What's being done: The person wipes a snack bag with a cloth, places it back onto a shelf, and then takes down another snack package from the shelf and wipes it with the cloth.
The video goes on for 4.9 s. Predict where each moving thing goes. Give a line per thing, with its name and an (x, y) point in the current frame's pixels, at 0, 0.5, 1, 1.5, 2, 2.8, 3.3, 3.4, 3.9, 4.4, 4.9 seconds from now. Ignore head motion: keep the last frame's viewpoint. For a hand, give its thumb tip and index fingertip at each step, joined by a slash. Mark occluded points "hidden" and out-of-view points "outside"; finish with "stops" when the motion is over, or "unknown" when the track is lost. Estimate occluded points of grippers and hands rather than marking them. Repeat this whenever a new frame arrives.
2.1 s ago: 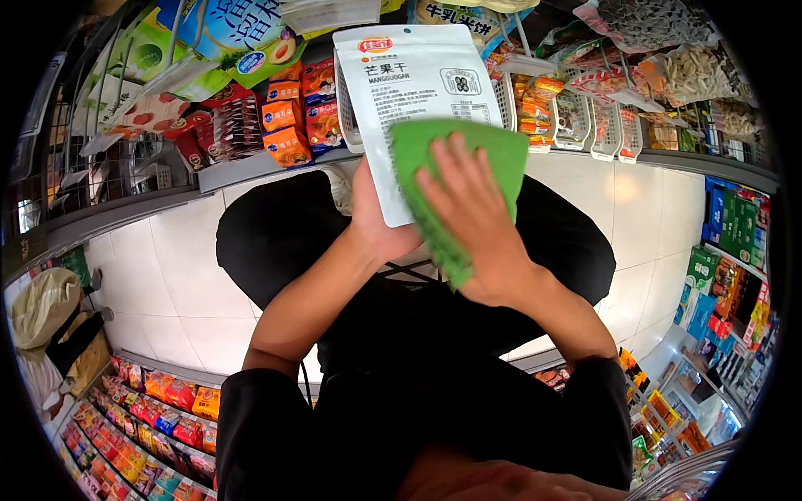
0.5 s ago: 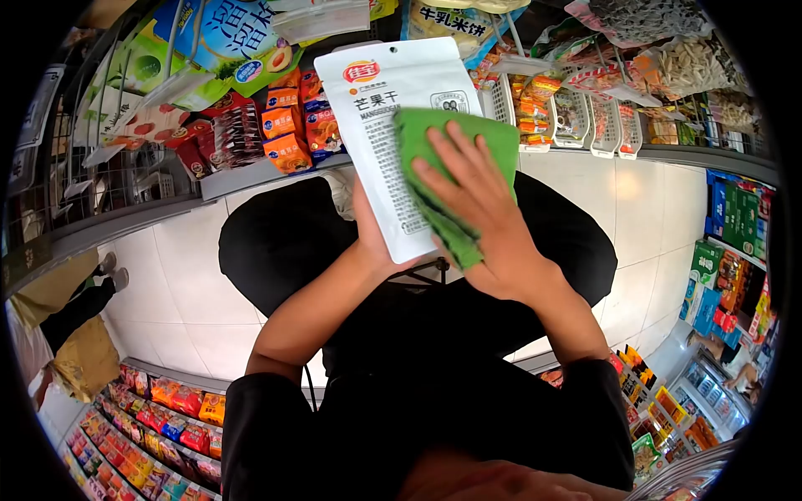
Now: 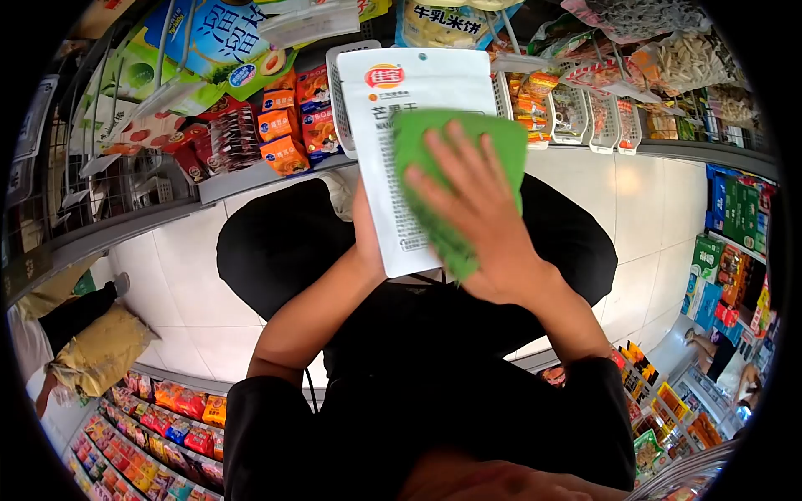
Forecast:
white dried mango bag: (420, 157) (422, 161) (420, 165) (453, 181) (455, 183) (442, 171) (484, 186) (479, 182) (414, 167) hidden hidden
green cleaning cloth: (457, 179) (429, 196) (436, 199) (450, 188) (472, 174) (460, 201) (540, 218) (573, 219) (533, 240) (456, 256) (449, 260)
left hand: (361, 156)/(429, 135) (362, 165)/(417, 145) (354, 174)/(403, 152) (389, 159)/(439, 153) (384, 166)/(438, 162) (392, 184)/(435, 161) (474, 200)/(437, 108) (437, 157)/(392, 91) (354, 111)/(335, 81) unknown
right hand: (434, 251)/(407, 170) (429, 265)/(385, 201) (440, 276)/(386, 213) (448, 269)/(392, 195) (449, 236)/(416, 163) (420, 271)/(420, 186) (500, 223)/(499, 164) (523, 220)/(512, 172) (499, 235)/(472, 198) (471, 267)/(460, 244) (467, 284)/(460, 249)

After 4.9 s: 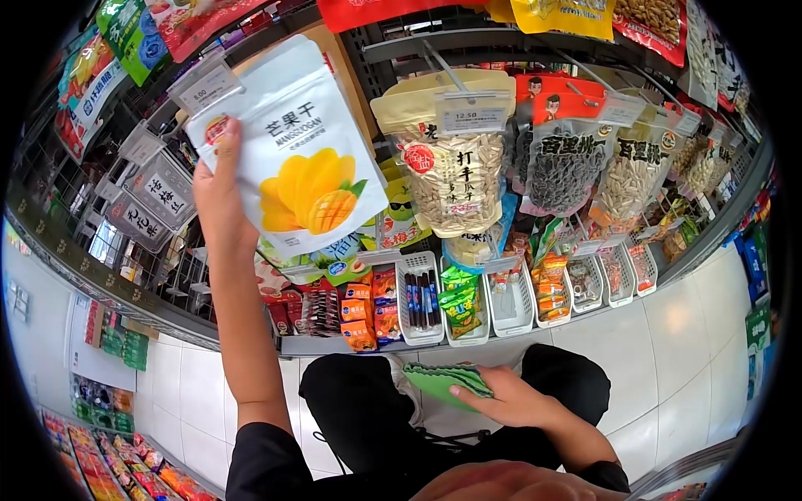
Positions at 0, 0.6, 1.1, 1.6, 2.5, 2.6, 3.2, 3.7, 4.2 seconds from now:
white dried mango bag: (291, 165) (281, 159) (289, 149) (288, 152) (282, 150) (280, 151) (282, 149) (278, 163) (269, 173)
white dried mango bag: (286, 69) (286, 69) (286, 69) (286, 69) (286, 69) (286, 69) (286, 69) (343, 115) (346, 123)
left hand: (231, 129)/(239, 120) (215, 131)/(225, 125) (223, 122)/(237, 112) (237, 127)/(238, 123) (236, 163)/(241, 166) (236, 162)/(242, 164) (249, 145)/(253, 140) (238, 140)/(254, 132) (230, 155)/(245, 147)
right hand: (452, 392)/(457, 382) (452, 394)/(451, 378) (452, 398)/(446, 376) (454, 399)/(447, 376) (447, 392)/(450, 371) (447, 392)/(450, 372) (448, 384)/(451, 363) (448, 386)/(455, 364) (447, 394)/(453, 373)

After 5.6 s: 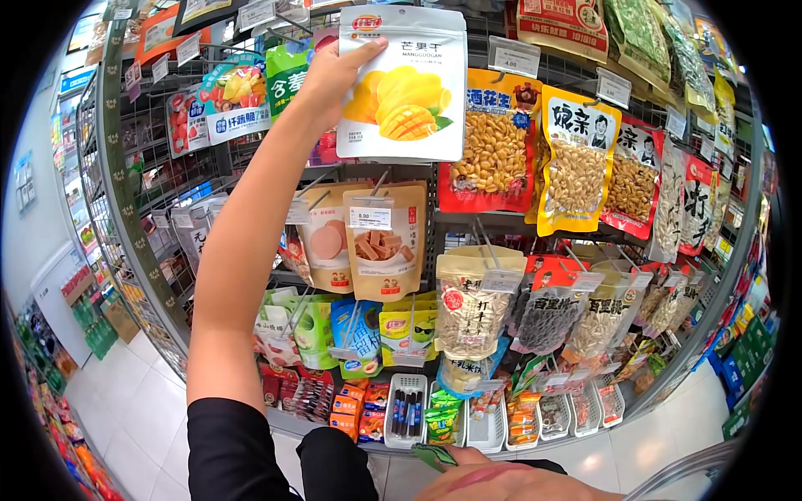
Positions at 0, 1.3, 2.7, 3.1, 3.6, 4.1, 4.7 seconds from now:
white dried mango bag: (402, 85) (418, 71) (418, 69) (418, 74) (419, 80) (419, 75) (415, 82)
white dried mango bag: hidden (423, 127) (427, 124) (430, 129) (431, 141) hidden hidden
left hand: (390, 43)/(384, 48) (400, 25)/(403, 31) (395, 23)/(405, 28) (402, 26)/(389, 15) (398, 33)/(384, 9) (406, 24)/outside (409, 40)/(403, 15)

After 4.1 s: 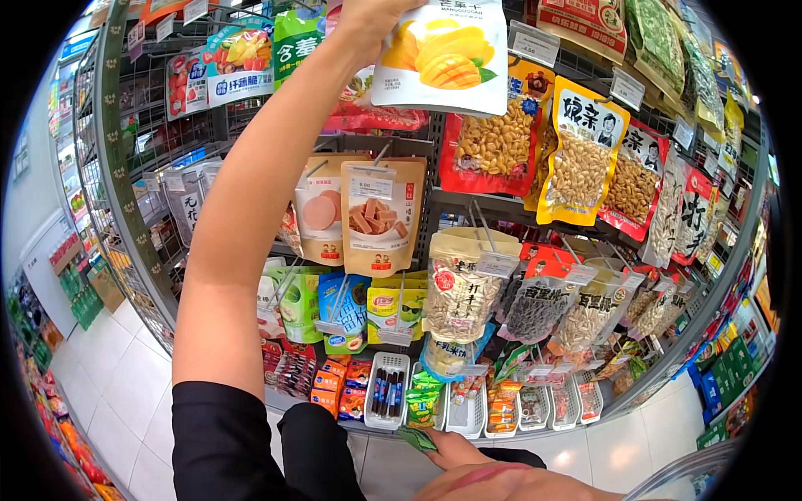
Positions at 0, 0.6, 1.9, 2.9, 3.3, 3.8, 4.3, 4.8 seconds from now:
white dried mango bag: (442, 44) (436, 52) (426, 75) (410, 85) stops
left hand: outside (427, 15)/outside (456, 63)/(449, 23) (521, 86)/(495, 49) (511, 88)/(490, 61) (506, 85)/(469, 68) (496, 85)/(475, 76) (476, 82)/(446, 73)

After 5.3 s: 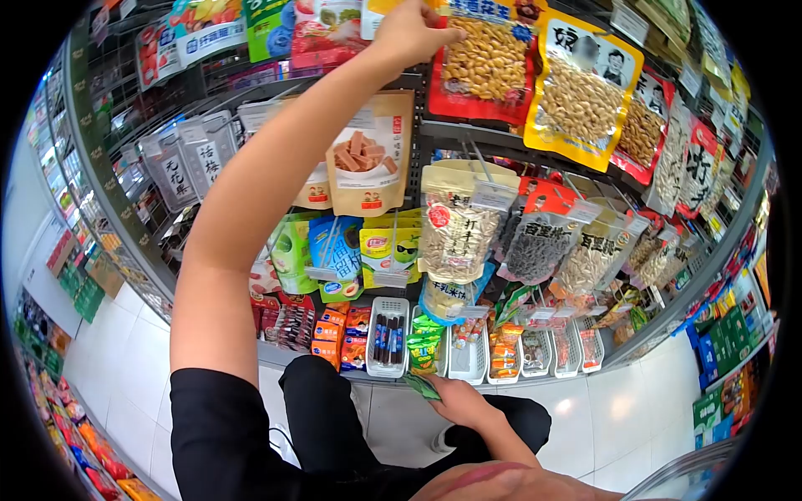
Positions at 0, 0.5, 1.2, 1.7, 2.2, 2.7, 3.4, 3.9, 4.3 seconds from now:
green cleaning cloth: (421, 386) (422, 386) (426, 386) (479, 404) (527, 331) (461, 327) (446, 322) (441, 325) (444, 333)
red and yellow peanut bag: (485, 53) (463, 50) (478, 68) (483, 293) (443, 342) (435, 347) (434, 347) (439, 361) (438, 373)
left hand: (452, 32)/(430, 30) (454, 12)/(444, 12) (452, 10)/(450, 15) (453, 272)/(448, 252) (413, 319)/(435, 321) (385, 315)/(428, 315) (384, 310)/(428, 307) (404, 330)/(437, 329) (403, 337)/(437, 336)
right hand: (433, 400)/(426, 375) (434, 401)/(427, 375) (435, 400)/(428, 373) (481, 357)/(479, 342) (528, 342)/(525, 327) (443, 360)/(448, 318) (428, 374)/(418, 315) (422, 358)/(422, 315) (421, 363)/(420, 323)

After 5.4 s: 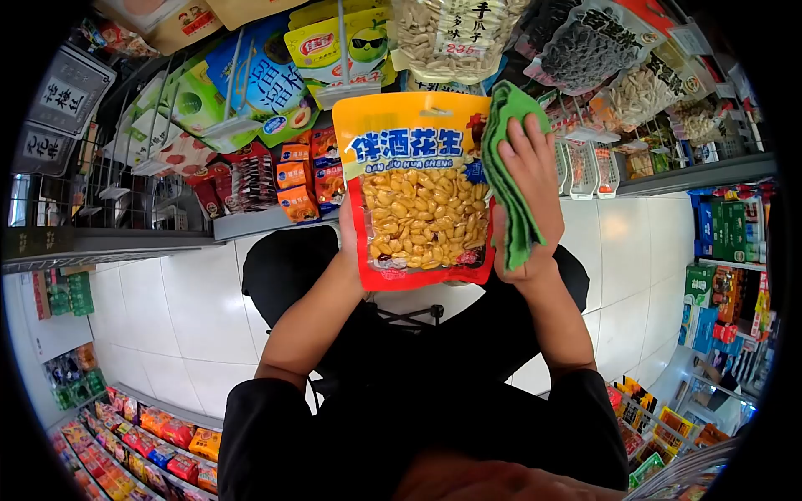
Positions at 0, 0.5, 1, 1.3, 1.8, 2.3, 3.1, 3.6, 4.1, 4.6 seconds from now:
green cleaning cloth: (516, 169) (547, 180) (548, 167) (503, 160) (475, 187) (431, 243) (436, 248) (454, 228) (473, 186) (452, 197)
red and yellow peanut bag: (420, 192) (429, 195) (426, 192) (421, 196) (403, 179) (380, 168) (376, 166) (369, 167) (423, 190) (432, 206)
left hand: (340, 174)/(426, 156) (357, 170)/(418, 158) (346, 175)/(405, 155) (356, 173)/(421, 154) (319, 164)/(397, 138) (302, 162)/(360, 127) (299, 168)/(364, 131) (299, 162)/(378, 134) (372, 168)/(430, 158) (386, 178)/(433, 169)
right hand: (494, 202)/(501, 140) (581, 187)/(532, 139) (578, 189)/(550, 136) (476, 221)/(482, 142) (463, 239)/(452, 174) (429, 299)/(407, 244) (445, 314)/(418, 262) (461, 268)/(439, 222) (468, 204)/(459, 159) (437, 240)/(412, 185)

